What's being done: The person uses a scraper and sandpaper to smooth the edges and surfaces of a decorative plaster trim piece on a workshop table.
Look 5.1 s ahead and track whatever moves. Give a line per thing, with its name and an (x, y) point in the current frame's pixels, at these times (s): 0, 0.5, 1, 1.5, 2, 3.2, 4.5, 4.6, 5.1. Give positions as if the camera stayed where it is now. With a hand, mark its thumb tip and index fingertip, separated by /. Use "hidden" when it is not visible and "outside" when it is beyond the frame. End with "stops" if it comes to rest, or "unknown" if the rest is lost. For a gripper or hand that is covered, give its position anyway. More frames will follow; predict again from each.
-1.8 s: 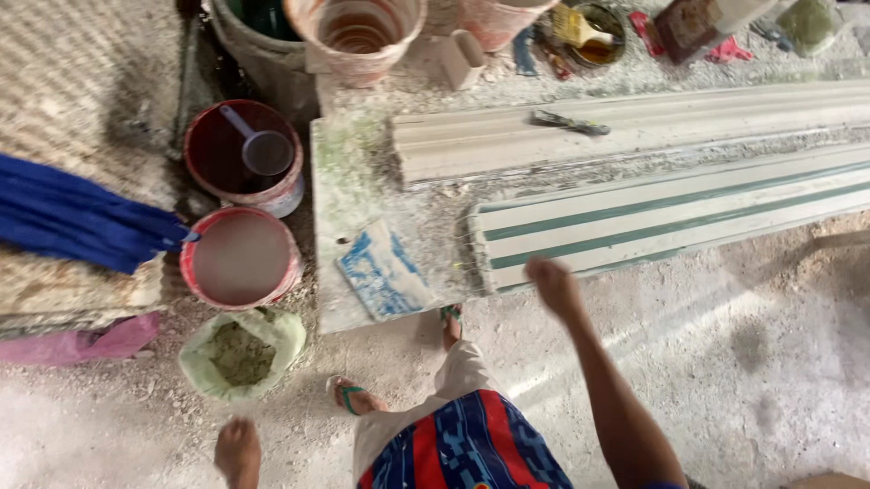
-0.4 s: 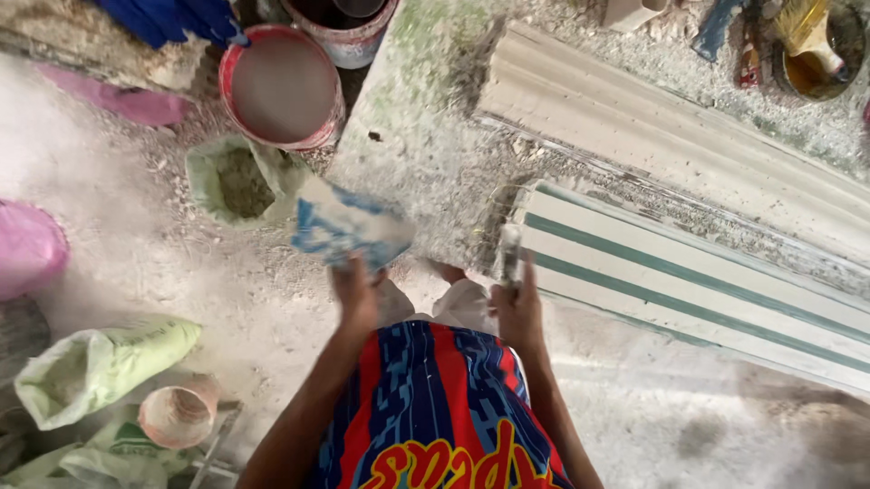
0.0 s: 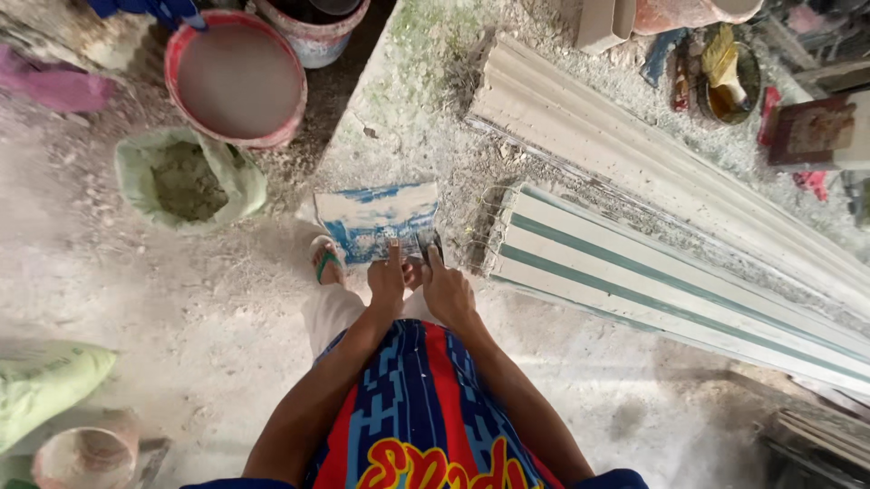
blue plastic spreader sheet: (379, 221) (388, 219) (388, 221) (392, 207) (396, 216) (393, 206) (375, 225) (378, 244) (381, 167)
metal putty knife: (430, 253) (430, 207) (407, 261) (395, 207) (401, 272) (355, 241) (364, 211) (410, 233) (449, 236)
left hand: (392, 245)/(403, 269) (404, 245)/(410, 275) (399, 244)/(402, 274) (406, 238)/(409, 265) (402, 249)/(394, 275) (389, 247)/(383, 256) (378, 248)/(369, 269) (381, 269)/(368, 271) (386, 187)/(380, 194)
right hand: (420, 268)/(425, 248) (424, 215)/(430, 195) (419, 270)/(424, 252) (410, 219)/(413, 201) (417, 285)/(419, 262) (376, 247)/(375, 222) (380, 213)/(381, 192) (420, 238)/(423, 210) (454, 242)/(460, 223)

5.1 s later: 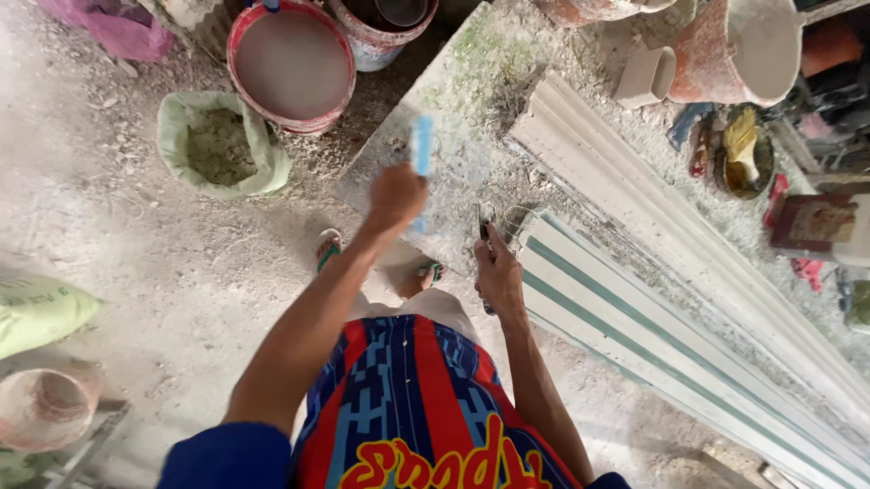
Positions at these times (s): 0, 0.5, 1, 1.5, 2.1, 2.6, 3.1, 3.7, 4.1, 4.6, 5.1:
blue plastic spreader sheet: (421, 163) (234, 147) (231, 204) (222, 200) (330, 194) (410, 203) (417, 213) (415, 212) (416, 222) (425, 214) (420, 208)
metal putty knife: (484, 231) (427, 223) (411, 200) (393, 184) (444, 211) (438, 250) (431, 258) (446, 196) (434, 192) (400, 244) (408, 197)
left hand: (423, 182)/(415, 188) (245, 202)/(237, 193) (242, 245)/(235, 253) (238, 241)/(230, 253) (359, 234)/(363, 222) (390, 228)/(331, 227) (398, 250)/(385, 258) (406, 243)/(399, 253) (409, 252)/(401, 260) (412, 248)/(400, 275) (405, 249)/(401, 256)
right hand: (480, 243)/(487, 228) (425, 247)/(432, 214) (426, 221)/(415, 205) (397, 184)/(417, 201) (443, 221)/(447, 228) (435, 276)/(440, 258) (422, 276)/(430, 264) (433, 197)/(443, 203) (425, 197)/(436, 200) (391, 266)/(399, 252) (396, 215)/(411, 212)

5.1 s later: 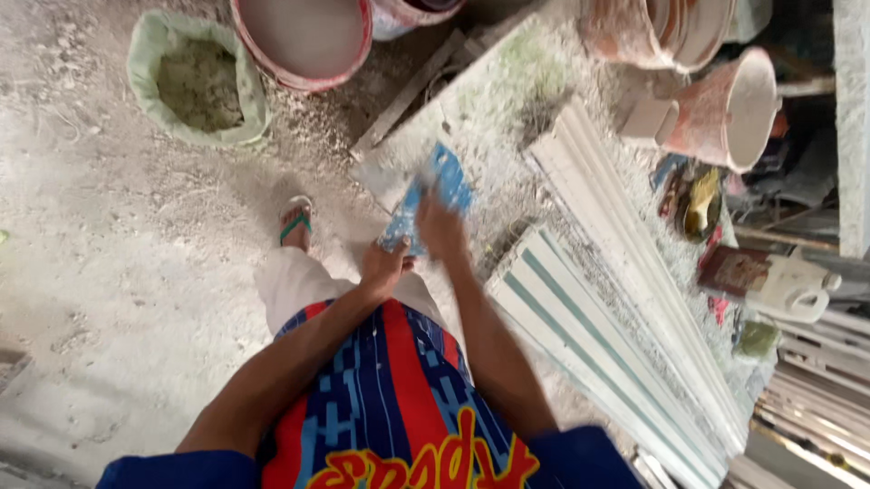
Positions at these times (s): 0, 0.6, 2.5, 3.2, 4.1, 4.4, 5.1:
blue plastic spreader sheet: (428, 197) (429, 202) (404, 195) (401, 195) (408, 202) (407, 194) (414, 190)
metal putty knife: (428, 186) (421, 230) (502, 217) (445, 200) (430, 184) (419, 231) (401, 222)
left hand: (407, 236)/(398, 241) (405, 238)/(389, 244) (375, 196)/(363, 205) (412, 227)/(377, 228) (404, 222)/(385, 227) (400, 220)/(381, 224) (395, 219)/(384, 222)
right hand: (416, 202)/(425, 201) (402, 247)/(413, 238) (498, 227)/(504, 211) (438, 224)/(438, 203) (427, 207)/(431, 187) (411, 245)/(413, 225) (394, 229)/(404, 209)

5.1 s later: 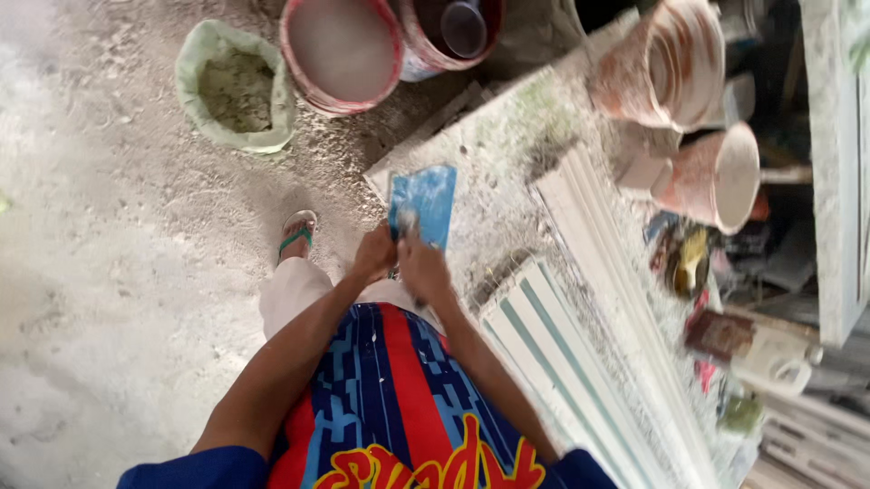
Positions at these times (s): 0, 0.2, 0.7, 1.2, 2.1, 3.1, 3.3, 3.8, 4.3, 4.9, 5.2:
blue plastic spreader sheet: (423, 205) (416, 216) (420, 217) (420, 211) (415, 211) (496, 199) (489, 136) (273, 146) (262, 200) (426, 199) (436, 196)
metal putty knife: (409, 228) (423, 182) (430, 210) (422, 241) (404, 237) (507, 234) (507, 240) (393, 169) (437, 163) (461, 194) (442, 190)
left hand: (402, 229)/(391, 233) (407, 227)/(395, 231) (412, 234)/(394, 239) (408, 235)/(391, 239) (393, 248)/(387, 245) (481, 226)/(479, 215) (476, 171)/(468, 168) (274, 175)/(256, 176) (262, 226)/(244, 238) (419, 198)/(399, 192) (435, 213)/(407, 199)
right hand: (403, 232)/(413, 217) (409, 194)/(420, 186) (426, 217)/(432, 219) (422, 246)/(429, 240) (398, 247)/(398, 228) (504, 237)/(510, 228) (500, 245)/(507, 235) (403, 189)/(399, 172) (443, 185)/(440, 170) (459, 229)/(463, 215) (448, 218)/(450, 205)

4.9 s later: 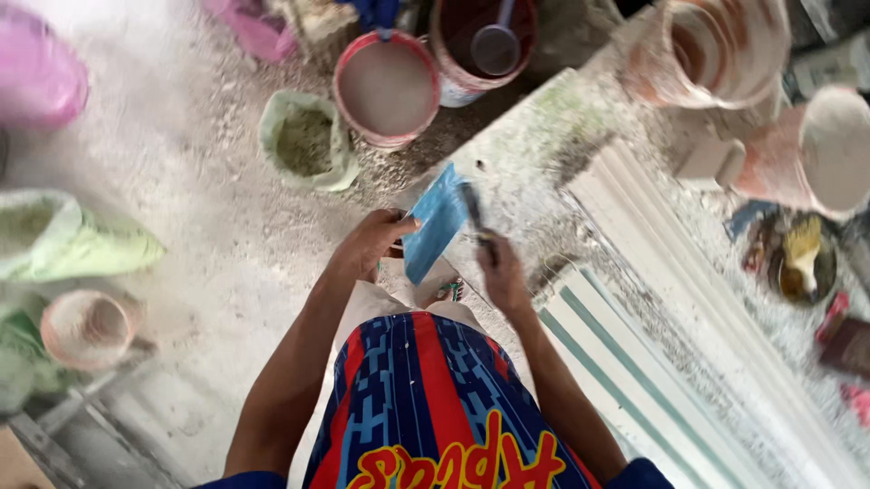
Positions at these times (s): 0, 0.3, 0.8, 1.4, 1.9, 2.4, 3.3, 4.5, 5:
blue plastic spreader sheet: (434, 223) (451, 219) (455, 224) (446, 223) (444, 233) (455, 233) (446, 225) (453, 227) (452, 222)
metal putty knife: (474, 215) (463, 212) (531, 225) (425, 246) (464, 199) (432, 239) (476, 281) (477, 276) (489, 202)
left hand: (421, 223)/(412, 219) (447, 236)/(427, 225) (441, 250)/(461, 237) (416, 249)/(405, 236) (423, 247)/(403, 222) (427, 253)/(401, 232) (439, 262)/(431, 272) (446, 270)/(443, 284) (449, 269)/(443, 279)
right hand: (473, 248)/(479, 234) (470, 238)/(474, 226) (522, 253)/(522, 246) (444, 263)/(445, 258) (453, 224)/(451, 216) (450, 263)/(446, 263) (479, 307)/(480, 283) (475, 293)/(480, 273) (501, 229)/(504, 218)

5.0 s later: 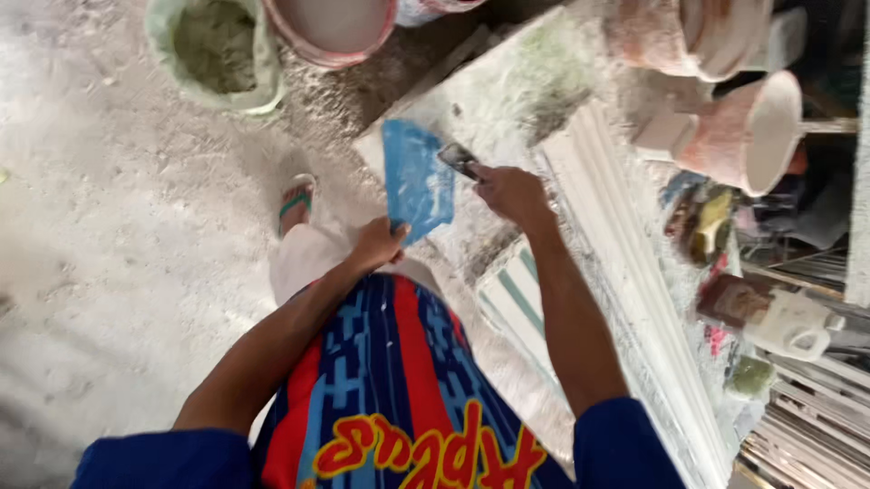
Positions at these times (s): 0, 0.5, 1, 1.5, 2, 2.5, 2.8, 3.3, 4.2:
blue plastic spreader sheet: (416, 179) (412, 192) (417, 183) (418, 185) (420, 182) (414, 182) (411, 195) (400, 206) (252, 201)
metal putty knife: (464, 163) (446, 180) (446, 182) (428, 251) (429, 242) (432, 183) (421, 220) (405, 164) (396, 122)
left hand: (411, 232)/(401, 242) (407, 231)/(399, 243) (406, 230)/(398, 244) (403, 230)/(398, 243) (403, 229)/(397, 240) (401, 229)/(395, 239) (386, 236)/(380, 240) (378, 245)/(370, 242) (251, 255)/(249, 272)
right hand: (475, 196)/(476, 182) (444, 209)/(447, 190) (440, 215)/(446, 197) (423, 269)/(431, 249) (424, 267)/(430, 245) (430, 217)/(434, 190) (423, 238)/(425, 215) (404, 191)/(410, 189) (407, 140)/(400, 129)

